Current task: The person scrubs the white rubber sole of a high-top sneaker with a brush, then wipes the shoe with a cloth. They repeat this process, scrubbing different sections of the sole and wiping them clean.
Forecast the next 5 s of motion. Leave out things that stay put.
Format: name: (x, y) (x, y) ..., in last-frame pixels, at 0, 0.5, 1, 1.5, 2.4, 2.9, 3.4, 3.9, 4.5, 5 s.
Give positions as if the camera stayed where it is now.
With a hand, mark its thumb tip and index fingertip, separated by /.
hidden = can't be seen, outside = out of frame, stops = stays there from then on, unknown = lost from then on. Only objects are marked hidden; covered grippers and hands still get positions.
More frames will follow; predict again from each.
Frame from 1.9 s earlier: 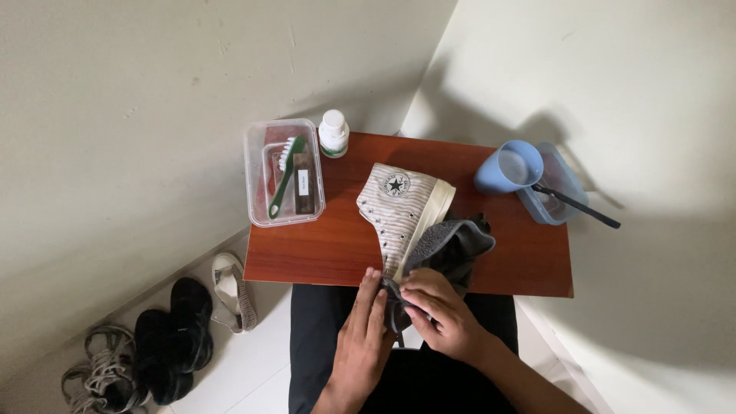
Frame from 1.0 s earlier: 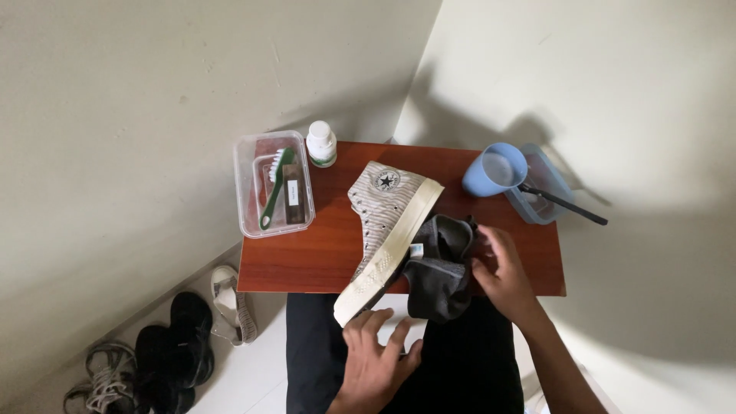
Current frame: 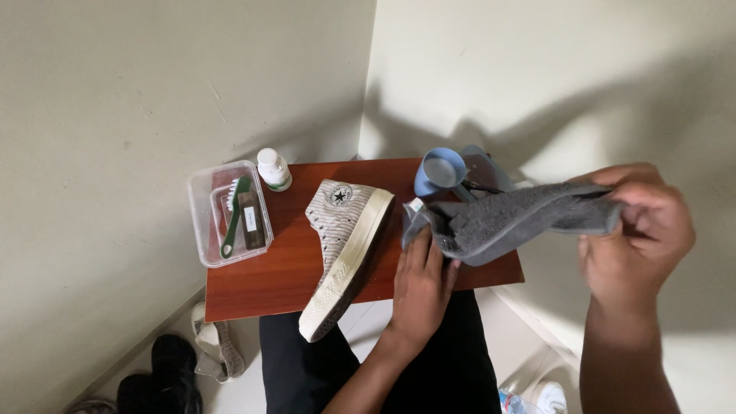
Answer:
striped high-top sneaker: (345, 245) (345, 245) (345, 245) (337, 229) (340, 229) (340, 242) (335, 241) (338, 246) stops
dark gray cloth: (506, 221) (429, 239) (389, 250) (386, 246) (390, 243) (395, 250) (397, 239) (397, 247) (425, 252) (447, 230)
left hand: (455, 261)/(441, 229) (478, 295)/(444, 264) (339, 337)/(349, 351) (344, 332)/(293, 302) (329, 327)/(302, 303) (330, 329)/(302, 303) (333, 329)/(303, 305) (342, 337)/(318, 315) (444, 301)/(440, 268) (476, 281)/(474, 243)
right hand: (592, 207)/(613, 198) (483, 239)/(485, 224) (352, 291)/(367, 284) (317, 328)/(301, 308) (348, 285)/(332, 269) (423, 242)/(414, 231) (338, 281)/(324, 280) (408, 259)/(402, 243) (444, 281)/(437, 257) (478, 268)/(471, 232)

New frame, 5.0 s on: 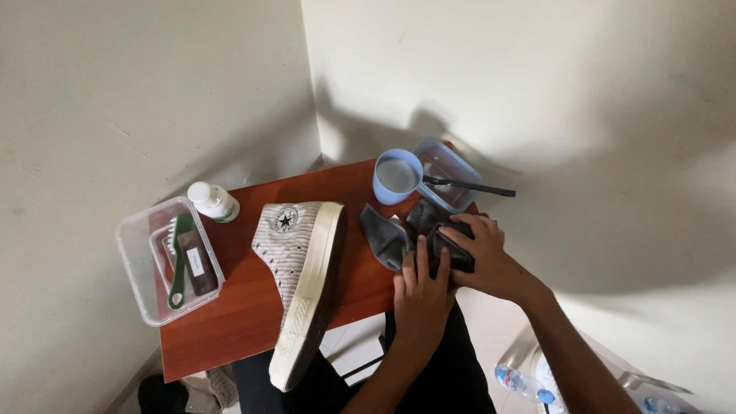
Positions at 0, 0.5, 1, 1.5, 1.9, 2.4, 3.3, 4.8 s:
dark gray cloth: (416, 236) (416, 235) (423, 240) (427, 246) (424, 244) (439, 247) stops
black toothbrush: (469, 186) (461, 186) (451, 192) (454, 173) (456, 184) (492, 177) (331, 261) (323, 279)
left hand: (453, 287)/(444, 250) (471, 250)/(458, 220) (460, 228)/(456, 206) (462, 226)/(459, 201) (464, 231)/(456, 210) (404, 298)/(394, 273) (301, 349)/(285, 325) (284, 346)/(290, 327)
right hand: (453, 272)/(441, 235) (478, 188)/(473, 174) (461, 208)/(460, 189) (471, 188)/(461, 181) (472, 182)/(466, 185) (501, 194)/(496, 203) (341, 249)/(371, 252) (328, 268)/(365, 274)

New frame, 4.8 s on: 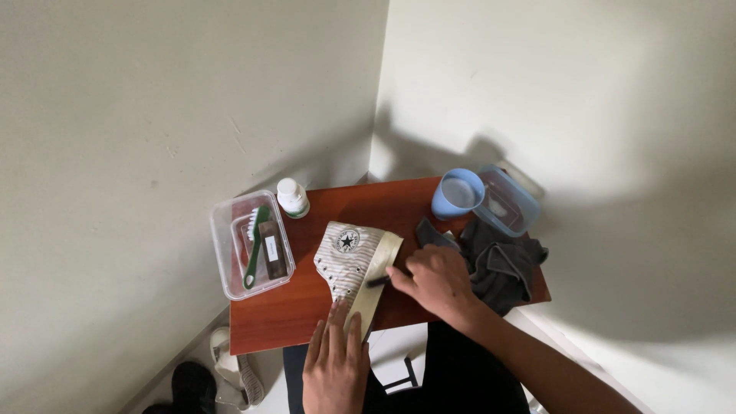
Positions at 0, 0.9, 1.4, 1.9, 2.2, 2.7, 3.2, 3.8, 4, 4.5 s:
black toothbrush: (383, 279) (380, 274) (372, 275) (386, 269) (383, 273) (393, 250) (386, 256) (384, 256) (381, 251) (371, 274)
right hand: (389, 269)/(422, 279) (386, 254)/(409, 276) (379, 252)/(402, 278) (394, 247)/(417, 274) (392, 249)/(415, 276) (404, 231)/(424, 256) (399, 234)/(416, 263) (394, 238)/(415, 262) (391, 228)/(408, 255) (378, 247)/(398, 273)

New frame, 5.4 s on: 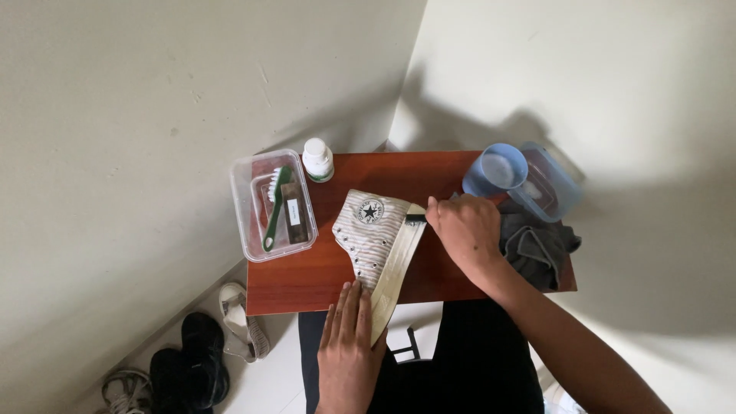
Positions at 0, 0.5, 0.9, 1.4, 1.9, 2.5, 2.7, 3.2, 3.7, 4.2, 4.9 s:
black toothbrush: (419, 217) (407, 258) (423, 233) (409, 254) (398, 252) (390, 264) (403, 254) (390, 287) (422, 236) (403, 260) (399, 263)
left hand: (383, 326)/(365, 290) (364, 324)/(364, 291) (362, 331)/(364, 289) (374, 319)/(359, 288) (361, 325)/(362, 290) (373, 324)/(360, 289) (372, 320)/(360, 288) (377, 321)/(359, 293) (376, 322)/(365, 289) (369, 322)/(362, 294) (375, 324)/(362, 295)
right hand: (433, 199)/(453, 228) (421, 234)/(438, 266) (439, 215)/(454, 243) (423, 231)/(440, 259) (410, 225)/(425, 256) (401, 241)/(417, 270) (418, 237)/(432, 266) (401, 269)/(416, 301) (438, 221)/(450, 249) (416, 240)/(434, 273) (413, 244)/(430, 277)

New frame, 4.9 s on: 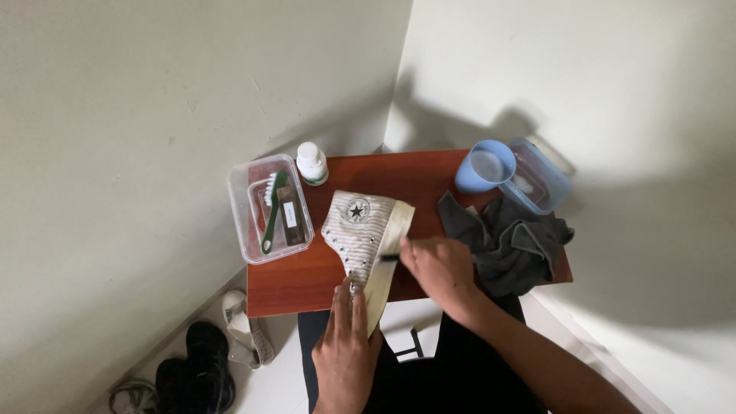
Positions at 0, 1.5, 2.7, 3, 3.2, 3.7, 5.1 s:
black toothbrush: (392, 258) (379, 287) (391, 254) (394, 245) (400, 227) stops
right hand: (404, 239)/(423, 270) (389, 270)/(412, 295) (402, 237)/(419, 265) (404, 230)/(424, 259) (411, 211)/(429, 244) (407, 204)/(427, 240) (407, 216)/(426, 244)

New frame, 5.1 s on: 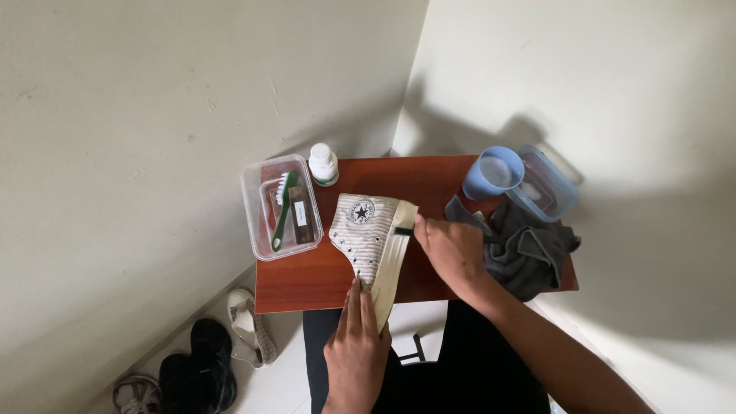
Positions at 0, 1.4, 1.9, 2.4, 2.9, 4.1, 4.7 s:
striped high-top sneaker: (371, 251) (373, 250) (375, 251) (382, 251) (390, 264) (388, 276) (388, 274)
black toothbrush: (406, 231) (403, 231) (410, 223) (402, 277) (428, 239) (408, 282) (409, 296)
left hand: (372, 323)/(364, 290) (370, 319)/(367, 289) (370, 320)/(370, 291) (378, 326)/(376, 293) (386, 335)/(383, 304) (378, 337)/(385, 316) (380, 338)/(383, 313)
right hand: (417, 219)/(435, 248) (414, 218)/(430, 248) (424, 208)/(440, 241) (416, 265)/(429, 293) (435, 240)/(447, 253) (414, 277)/(433, 302) (413, 288)/(435, 320)

